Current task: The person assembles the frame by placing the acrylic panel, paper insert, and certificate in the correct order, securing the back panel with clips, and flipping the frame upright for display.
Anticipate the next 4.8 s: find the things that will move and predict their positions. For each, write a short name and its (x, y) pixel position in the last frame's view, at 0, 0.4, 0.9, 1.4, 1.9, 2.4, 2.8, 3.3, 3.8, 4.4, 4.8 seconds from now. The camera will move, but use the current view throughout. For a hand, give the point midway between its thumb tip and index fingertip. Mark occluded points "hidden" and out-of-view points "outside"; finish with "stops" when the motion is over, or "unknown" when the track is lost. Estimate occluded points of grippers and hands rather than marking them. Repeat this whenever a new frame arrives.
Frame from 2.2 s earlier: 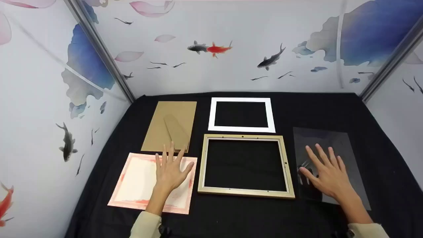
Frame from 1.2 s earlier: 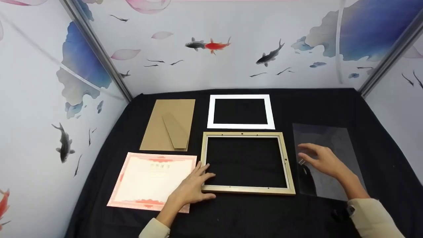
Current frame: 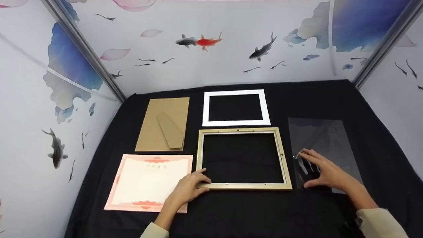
clear acrylic panel: (324, 153) (324, 153) (324, 153) (324, 154) (327, 154) (328, 153) (330, 152) (331, 151) (333, 148) (335, 141) (336, 138)
right hand: (302, 169) (302, 175) (300, 181) (300, 181) (300, 175) (301, 169) (305, 163) (307, 160) (310, 155) (317, 146) (320, 143)

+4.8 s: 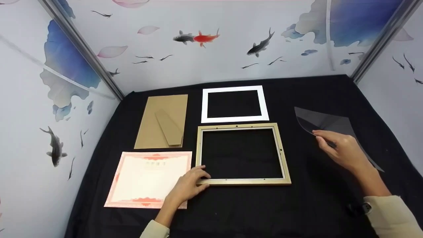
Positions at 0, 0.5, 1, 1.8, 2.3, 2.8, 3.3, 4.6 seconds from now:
clear acrylic panel: (334, 132) (334, 130) (332, 127) (329, 120) (333, 120) (342, 120) (355, 122) (303, 119)
right hand: (318, 137) (321, 135) (323, 132) (338, 122) (343, 121) (354, 124) (373, 117) (351, 106)

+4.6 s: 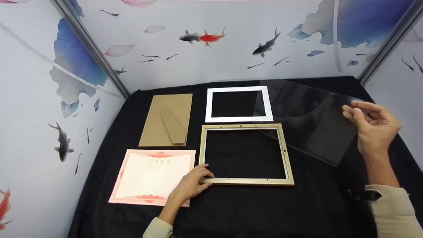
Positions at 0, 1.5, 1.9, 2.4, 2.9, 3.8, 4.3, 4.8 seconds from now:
clear acrylic panel: (307, 120) (258, 135) (255, 134) (252, 134) (245, 135) (244, 148) (244, 151) (243, 153)
left hand: (215, 180) (210, 153) (215, 147) (217, 147) (212, 149) (208, 158) stops
right hand: (357, 107) (301, 112) (295, 111) (293, 111) (290, 132) (286, 145) (285, 148) (286, 150)

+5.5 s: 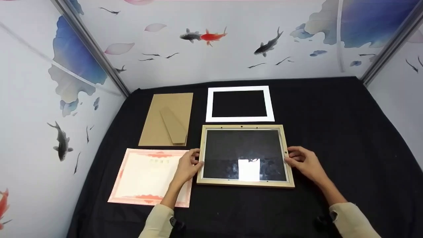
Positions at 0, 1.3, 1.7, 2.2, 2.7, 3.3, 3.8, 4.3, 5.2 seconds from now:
right hand: (288, 155) (287, 151) (289, 153) (289, 153) (289, 139) (284, 126) (280, 121) (277, 115) (266, 118)

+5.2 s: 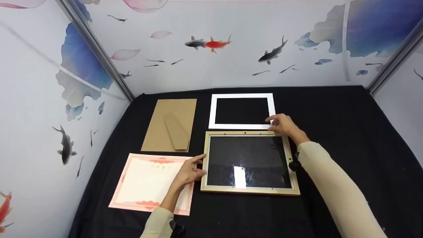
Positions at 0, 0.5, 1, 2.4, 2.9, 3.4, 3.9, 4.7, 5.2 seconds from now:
white paper mat insert: (243, 111) (242, 111) (252, 101) (254, 129) (254, 136) (251, 152) (249, 157) stops
right hand: (270, 126) (270, 128) (280, 123) (287, 153) (290, 161) (288, 175) (285, 182) stops

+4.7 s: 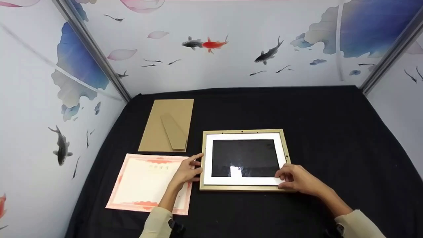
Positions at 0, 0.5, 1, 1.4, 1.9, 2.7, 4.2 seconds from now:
left hand: (206, 162) (207, 162) (208, 163) (209, 163) (211, 159) (212, 156) (144, 172)
right hand: (279, 183) (279, 181) (289, 168) (289, 166) (292, 165) stops

